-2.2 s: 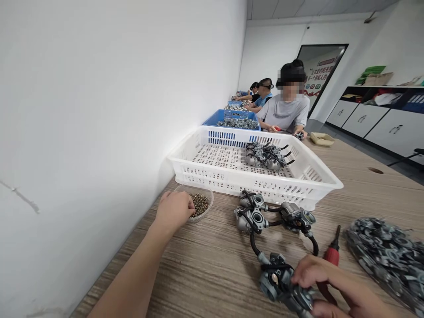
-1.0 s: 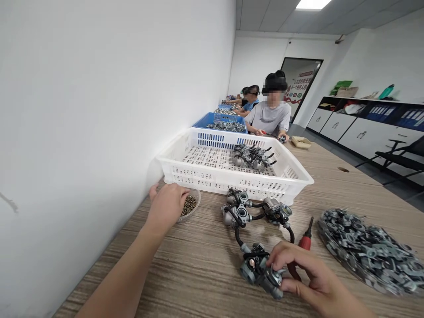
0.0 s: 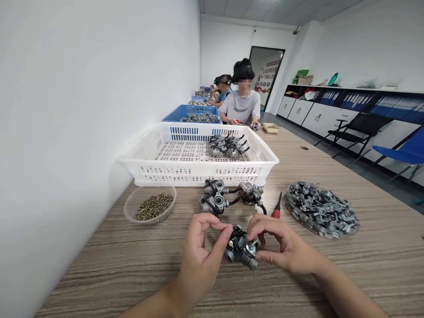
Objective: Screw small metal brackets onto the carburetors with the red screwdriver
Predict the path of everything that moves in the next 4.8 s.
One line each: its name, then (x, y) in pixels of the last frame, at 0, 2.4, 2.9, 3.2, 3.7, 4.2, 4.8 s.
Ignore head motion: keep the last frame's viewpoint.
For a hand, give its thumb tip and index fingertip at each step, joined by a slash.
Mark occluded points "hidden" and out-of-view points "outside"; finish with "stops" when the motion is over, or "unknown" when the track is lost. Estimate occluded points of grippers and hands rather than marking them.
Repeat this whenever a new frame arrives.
metal carburetor with black hose: (241, 247) (253, 272) (247, 257) (249, 253) (248, 252) (247, 254) (244, 253)
small brass screw: hidden outside (265, 246) (260, 244) (259, 244) (257, 244) (259, 249)
right hand: (255, 256)/(249, 242) outside (273, 244)/(267, 246) (266, 244)/(262, 246) (264, 245)/(260, 247) (266, 250)/(258, 247) (266, 253)/(260, 254)

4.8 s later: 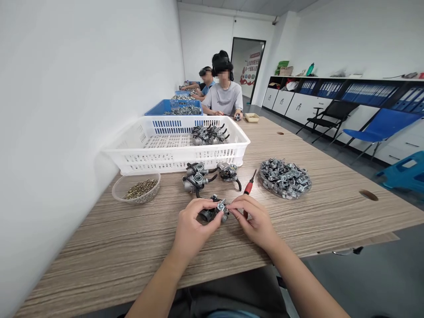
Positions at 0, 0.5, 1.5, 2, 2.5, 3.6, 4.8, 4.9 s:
metal carburetor with black hose: (214, 210) (214, 211) (215, 211) (215, 212) (214, 212) (197, 207) (193, 197) (193, 197)
small brass screw: (227, 207) (226, 206) (227, 206) (227, 208) (227, 208) (209, 202) hidden hidden
left hand: (218, 212)/(218, 207) (218, 212)/(218, 207) (221, 213)/(221, 208) (221, 213)/(222, 207) (220, 215)/(223, 206) (203, 210)/(204, 204) (204, 204)/(203, 197) (204, 205)/(203, 197)
right hand: (232, 209)/(226, 209) (231, 208)/(226, 208) (233, 207)/(228, 207) (230, 210)/(226, 207) (229, 209)/(226, 209) (213, 203)/(210, 205) (230, 182)/(226, 181) (244, 180)/(238, 180)

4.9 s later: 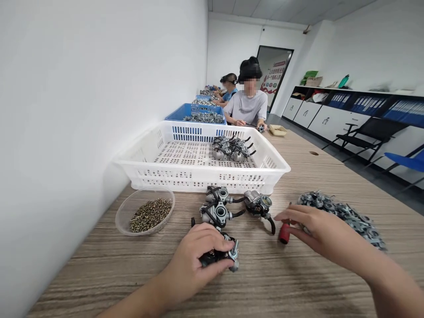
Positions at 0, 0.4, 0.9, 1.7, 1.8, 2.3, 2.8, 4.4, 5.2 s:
red-handled screwdriver: (285, 231) (281, 220) (274, 220) (243, 216) (244, 217) (244, 225) (254, 229) (257, 232) (260, 229)
left hand: (234, 265)/(233, 252) (234, 264)/(227, 253) (235, 263)/(228, 255) (233, 263)/(226, 256) (234, 262)/(226, 255) (235, 262)/(225, 258) (234, 261)/(225, 257) stops
right hand: (285, 226)/(275, 223) (297, 236)/(277, 235) unknown

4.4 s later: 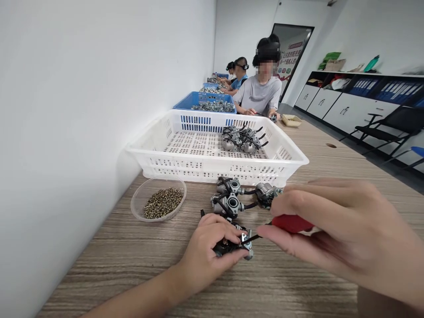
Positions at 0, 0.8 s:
right hand: (264, 229)/(276, 225) (285, 235)/(278, 224)

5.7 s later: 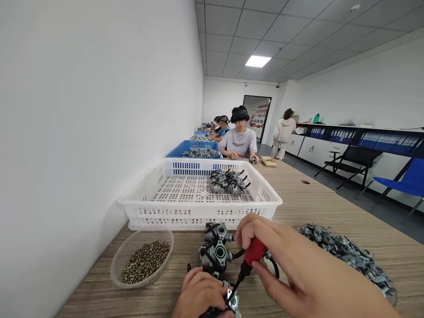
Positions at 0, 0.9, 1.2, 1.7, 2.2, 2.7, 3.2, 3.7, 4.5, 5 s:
red-handled screwdriver: (252, 256) (258, 260) (259, 268) (256, 275) (252, 261) (253, 261) (252, 255) (254, 256) (255, 263) (253, 257)
right hand: (260, 267)/(249, 260) (249, 263)/(255, 259) (254, 271)/(256, 273) (255, 279)/(244, 279) (256, 273)/(245, 261) (254, 282)/(248, 263) (250, 266)/(255, 260) (241, 254)/(260, 259) (258, 272)/(250, 269) (257, 272)/(248, 258)

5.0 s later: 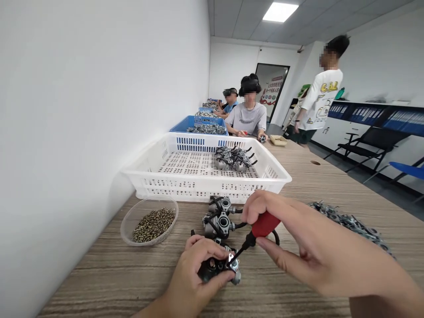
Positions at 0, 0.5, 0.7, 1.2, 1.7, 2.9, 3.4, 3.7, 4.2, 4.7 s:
red-handled screwdriver: (260, 229) (255, 225) (259, 237) (255, 235) (269, 236) (265, 231) (268, 234) (273, 236) (272, 233) (271, 231)
left hand: (229, 269)/(224, 262) (233, 271)/(227, 267) (234, 270)/(227, 268) (235, 272)/(229, 264) (222, 267)/(229, 258) (218, 268)/(230, 255) (218, 271)/(230, 258) stops
right hand: (263, 243)/(254, 229) (248, 238)/(249, 224) (258, 244)/(254, 239) (235, 229)/(256, 238) (251, 226)/(263, 236) (248, 226)/(258, 228) (271, 239)/(262, 240) (257, 241)/(269, 241) (260, 243)/(276, 238) (269, 243)/(267, 229)

